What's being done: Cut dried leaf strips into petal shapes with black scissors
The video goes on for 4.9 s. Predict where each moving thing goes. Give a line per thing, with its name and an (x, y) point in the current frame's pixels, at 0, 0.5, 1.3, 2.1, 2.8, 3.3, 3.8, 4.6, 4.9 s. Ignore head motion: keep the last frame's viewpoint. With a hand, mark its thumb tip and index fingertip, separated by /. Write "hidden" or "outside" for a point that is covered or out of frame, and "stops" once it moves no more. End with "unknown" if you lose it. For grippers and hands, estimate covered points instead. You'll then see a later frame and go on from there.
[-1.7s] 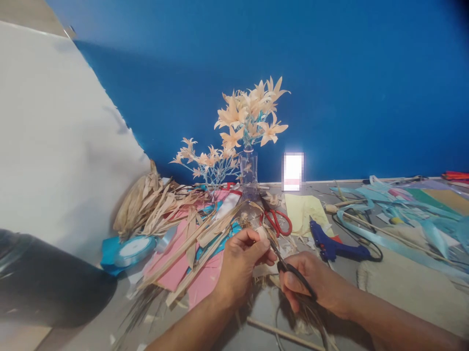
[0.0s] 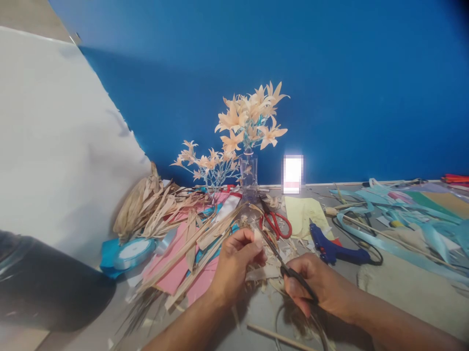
black scissors: (283, 265) (301, 245) (293, 276) (292, 279) (291, 277) (291, 275) (290, 273) (307, 239) (303, 240)
small dried leaf piece: (258, 236) (286, 280) (263, 253) (263, 254) (262, 252) (261, 251) (261, 247) (286, 260) (287, 262)
left hand: (264, 244)/(257, 250) (296, 290)/(286, 292) (260, 252)/(259, 253) (261, 253)/(261, 251) (262, 251)/(254, 252) (260, 247)/(254, 248) (260, 245)/(254, 248) (290, 265)/(280, 265) (294, 271)/(285, 271)
right hand: (282, 288)/(304, 313) (292, 277)/(290, 262) (304, 298)/(300, 314) (296, 307)/(314, 317) (299, 300)/(314, 318) (294, 301)/(318, 315) (290, 297)/(311, 311) (289, 265)/(291, 253) (291, 269)/(290, 256)

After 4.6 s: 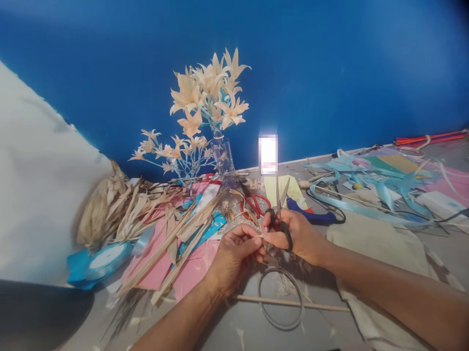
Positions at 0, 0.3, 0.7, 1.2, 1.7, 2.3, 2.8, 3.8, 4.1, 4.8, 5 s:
black scissors: (279, 214) (276, 215) (275, 216) (273, 216) (273, 216) (257, 241) (257, 243) (277, 216) (267, 218) (256, 240) (256, 233)
small dried leaf piece: (261, 236) (263, 238) (258, 233) (259, 235) (258, 236) (235, 223) (236, 222) (260, 239) (244, 221) stops
left hand: (264, 240)/(256, 242) (268, 244)/(261, 246) (265, 241)/(258, 239) (268, 246)/(259, 245) (262, 240)/(258, 243) (235, 222)/(229, 226) (235, 222)/(231, 229) (262, 243)/(255, 245) (247, 227)/(242, 232) stops
right hand: (263, 240)/(266, 229) (266, 243)/(265, 232) (265, 244)/(264, 231) (264, 243)/(264, 234) (260, 247)/(265, 236) (255, 261)/(261, 269) (252, 266)/(271, 274) (263, 240)/(266, 233) (260, 231)/(264, 250) (253, 256)/(268, 275) (250, 252)/(265, 266)

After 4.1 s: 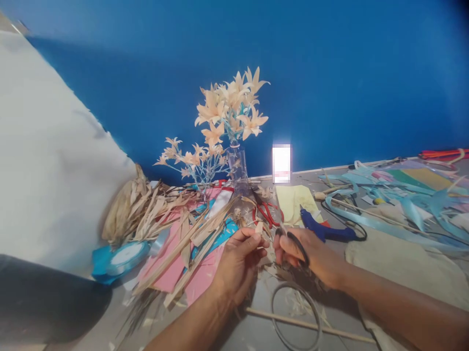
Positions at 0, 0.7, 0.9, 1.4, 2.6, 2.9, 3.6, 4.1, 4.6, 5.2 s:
black scissors: (282, 228) (271, 249) (271, 242) (295, 221) (290, 226) (292, 222) (292, 226) (292, 223) (292, 224) (292, 217)
small dried leaf piece: (259, 229) (256, 228) (258, 229) (273, 243) (276, 248) (276, 247) (278, 255) (274, 251) (276, 251) (275, 243)
left hand: (262, 236)/(256, 240) (259, 235)/(254, 241) (261, 237)/(256, 242) (273, 249)/(267, 252) (277, 258)/(273, 259) (282, 254)/(276, 255) (284, 258)/(278, 263) (279, 256)/(276, 257) (274, 251)/(276, 253) (273, 247)/(268, 252)
right hand: (276, 241)/(279, 261) (269, 266)/(282, 288) (265, 261)/(280, 278) (281, 243)/(280, 234) (280, 253)/(280, 243) (279, 251)/(283, 242) (279, 256)/(284, 249) (276, 252)/(282, 247) (276, 253)/(283, 249) (279, 241)/(280, 237)

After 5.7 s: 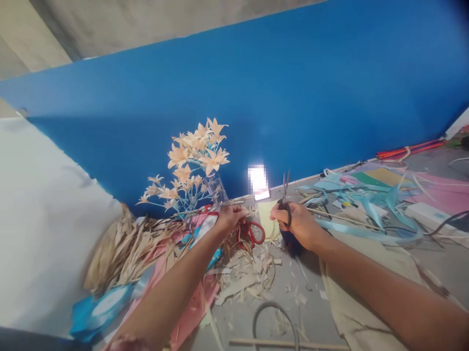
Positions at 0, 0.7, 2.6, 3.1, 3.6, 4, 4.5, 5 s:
black scissors: (284, 203) (278, 213) (260, 240) (259, 237) (260, 241) (260, 237) (261, 245) (259, 248)
small dried leaf strip: hidden hidden hidden hidden hidden (243, 257) (253, 266) (252, 269)
left hand: (250, 211)/(246, 215) (231, 246)/(234, 250) (216, 250)/(215, 256) (233, 270)/(233, 272) (230, 268)/(233, 270) (236, 260)/(240, 262) (252, 269)/(249, 275) (252, 272)/(250, 281)
right hand: (271, 213)/(275, 215) (266, 224)/(270, 224) (260, 260)/(264, 257) (259, 259)/(265, 256) (260, 260)/(264, 257) (253, 257)/(256, 253) (255, 268)/(257, 260) (259, 274)/(256, 266)

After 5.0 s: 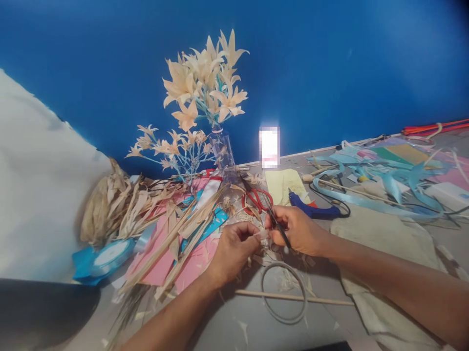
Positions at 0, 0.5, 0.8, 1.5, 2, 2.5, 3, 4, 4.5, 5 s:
black scissors: (272, 214) (272, 208) (268, 217) (270, 216) (272, 214) (272, 210) (272, 213) (278, 216) (278, 224) (278, 220)
small dried leaf strip: (263, 234) (263, 231) (264, 235) (262, 236) (261, 235) (260, 230) (264, 235) (261, 239) (261, 247) (261, 244)
left hand: (264, 237)/(260, 244) (261, 236)/(258, 247) (265, 239)/(261, 250) (256, 243)/(257, 248) (253, 240)/(257, 242) (258, 231)/(255, 237) (267, 235)/(261, 239) (260, 238)/(261, 248) (266, 248)/(265, 249) (265, 245)/(263, 248)
right hand: (271, 239)/(267, 231) (276, 234)/(271, 227) (271, 238)/(270, 234) (273, 233)/(273, 232) (272, 233)/(271, 231) (263, 235)/(265, 225) (265, 240)/(268, 230) (261, 247)/(271, 235) (263, 255)/(274, 242) (262, 250)/(273, 239)

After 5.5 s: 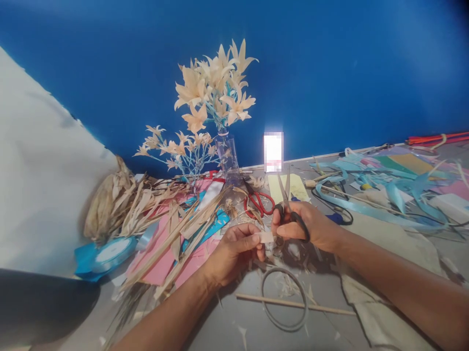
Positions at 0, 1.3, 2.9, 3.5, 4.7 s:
black scissors: (287, 208) (278, 215) hidden (265, 236) (274, 247)
small dried leaf strip: (267, 237) (264, 241) (241, 213) (242, 215) (240, 234)
left hand: (263, 238)/(261, 243) (279, 250)/(270, 250) (247, 219)/(242, 225) (248, 221)/(242, 226) (245, 236)/(245, 236)
right hand: (277, 233)/(276, 227) (265, 243)/(269, 232) unknown

